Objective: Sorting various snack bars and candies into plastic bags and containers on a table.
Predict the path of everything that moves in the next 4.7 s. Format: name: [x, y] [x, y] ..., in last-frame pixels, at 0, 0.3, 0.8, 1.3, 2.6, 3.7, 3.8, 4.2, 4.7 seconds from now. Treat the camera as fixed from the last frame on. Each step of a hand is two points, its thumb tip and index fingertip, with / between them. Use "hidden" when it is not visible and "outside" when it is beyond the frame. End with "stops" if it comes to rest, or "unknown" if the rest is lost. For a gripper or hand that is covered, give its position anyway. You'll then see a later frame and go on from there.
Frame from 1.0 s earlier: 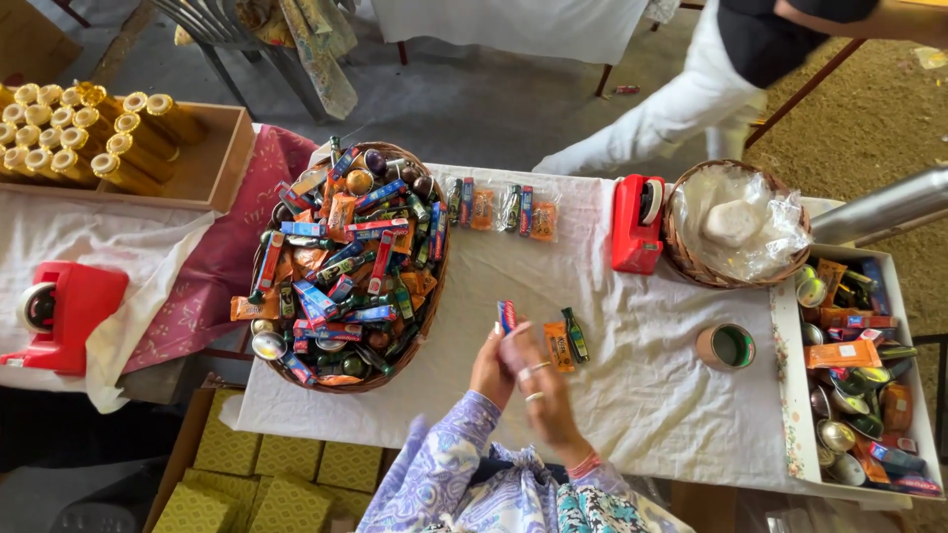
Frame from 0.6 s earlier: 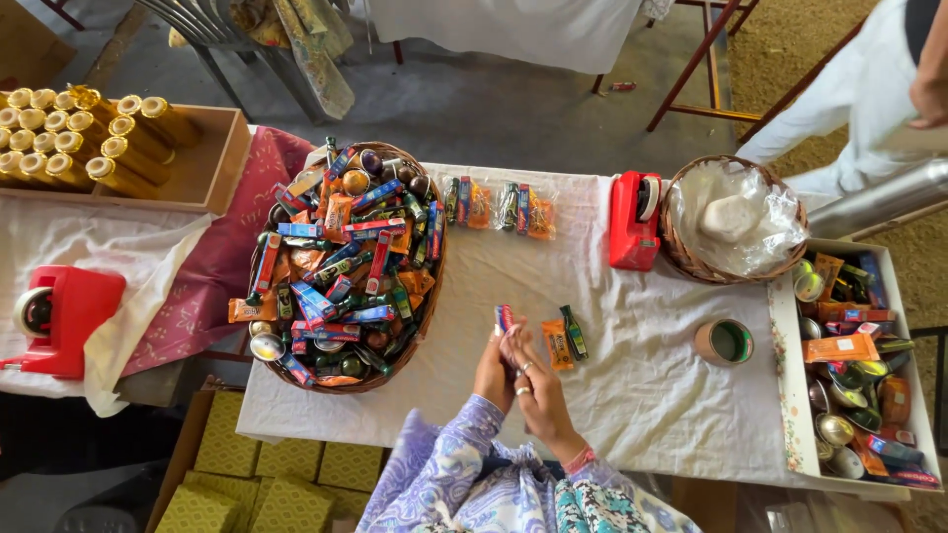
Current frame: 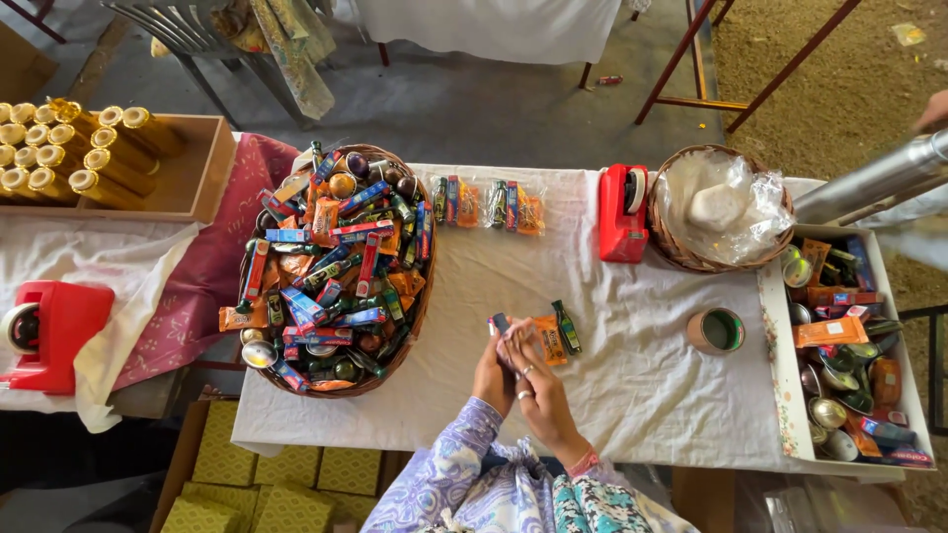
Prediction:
small blue and red box: [501, 327] [485, 340] [496, 345] [493, 347] [482, 357] [528, 325] stops
pink cloth: [520, 342] [538, 353] [513, 384] [505, 345] [529, 405] [614, 333] stops
left hand: [492, 327]/[514, 315] [466, 319]/[491, 315] [485, 326]/[502, 322] [482, 328]/[504, 322] [480, 342]/[485, 342] [492, 345]/[484, 346] [491, 346]/[483, 346] [493, 345]/[485, 345] [485, 346]/[482, 341]
right hand: [524, 378]/[511, 342] [546, 368]/[532, 345] [516, 388]/[510, 375] [514, 375]/[499, 346] [522, 399]/[527, 393] [744, 232]/[759, 225] [764, 222]/[779, 218] [766, 209]/[775, 211] [776, 198]/[785, 195]

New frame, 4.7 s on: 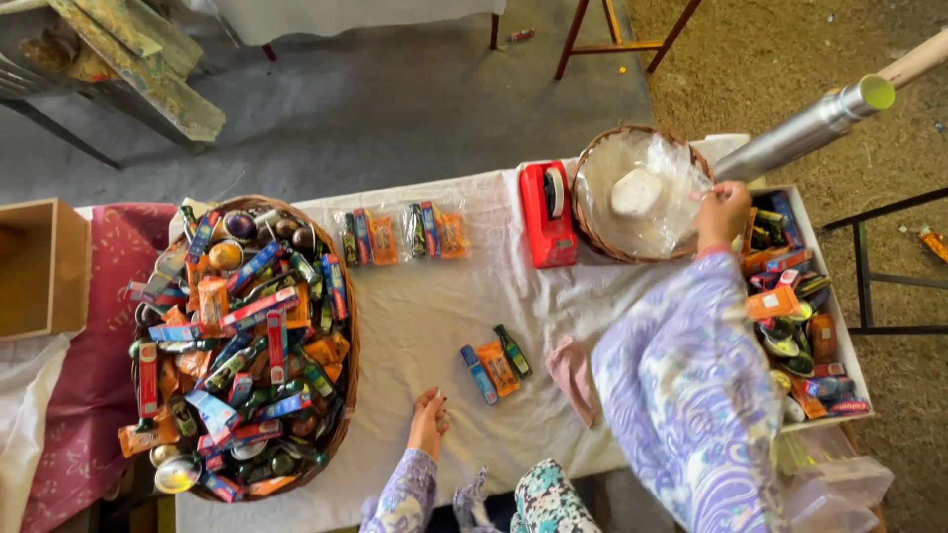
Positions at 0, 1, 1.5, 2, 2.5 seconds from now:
clear plastic bag: [678, 185] [679, 185] [667, 188] [668, 210] [690, 223]
left hand: [439, 397]/[436, 388] [441, 401]/[438, 391] [571, 290]/[564, 249] [649, 239]/[658, 202] [645, 245]/[649, 193]
right hand: [710, 186]/[720, 182] [696, 198]/[699, 193] [666, 215]/[667, 211] [671, 226]/[671, 216] [721, 226]/[726, 212]

